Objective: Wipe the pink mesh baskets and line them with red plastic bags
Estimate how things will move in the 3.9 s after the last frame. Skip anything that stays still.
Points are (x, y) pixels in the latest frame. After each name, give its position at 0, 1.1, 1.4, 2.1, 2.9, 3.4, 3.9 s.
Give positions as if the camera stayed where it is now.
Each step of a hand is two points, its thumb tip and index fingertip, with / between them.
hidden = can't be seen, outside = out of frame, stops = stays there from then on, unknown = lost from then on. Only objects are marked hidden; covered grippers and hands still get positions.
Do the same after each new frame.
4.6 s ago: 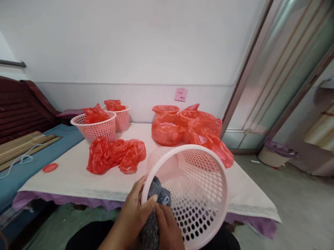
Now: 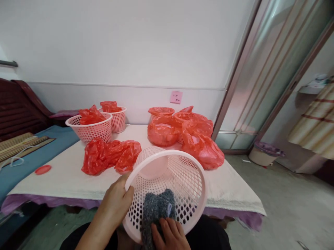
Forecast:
pink mesh basket: (165, 192) (174, 197) (178, 198) (172, 194) (172, 189) (177, 199) (181, 199)
dark gray cleaning cloth: (158, 212) (162, 199) (158, 188) (175, 208) (146, 204) (173, 190) (159, 204)
left hand: (131, 183)/(138, 174) (143, 187)/(145, 178) (147, 193)/(150, 180) (142, 173)/(143, 170) (140, 195)/(139, 185) (142, 190)/(146, 177) (147, 190)/(151, 175)
right hand: (159, 228)/(154, 222) (170, 212)/(158, 201) (151, 196)/(147, 191) (170, 225)/(172, 232) (148, 217)/(144, 211) (178, 196)/(173, 195) (158, 222)/(151, 217)

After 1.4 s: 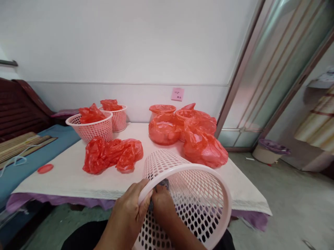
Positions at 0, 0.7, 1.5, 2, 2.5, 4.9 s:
pink mesh basket: (180, 200) (174, 195) (173, 190) (179, 202) (183, 202) hidden
dark gray cleaning cloth: (159, 187) (177, 209) (147, 205) (175, 190) (160, 205) hidden
left hand: (148, 194)/(151, 181) (142, 173)/(143, 170) (140, 196)/(139, 185) (143, 191)/(147, 178) (147, 192)/(152, 176) unknown
right hand: (152, 196)/(148, 191) (172, 225)/(174, 234) (149, 218)/(144, 213) (180, 196)/(175, 195) (159, 223)/(152, 217) unknown

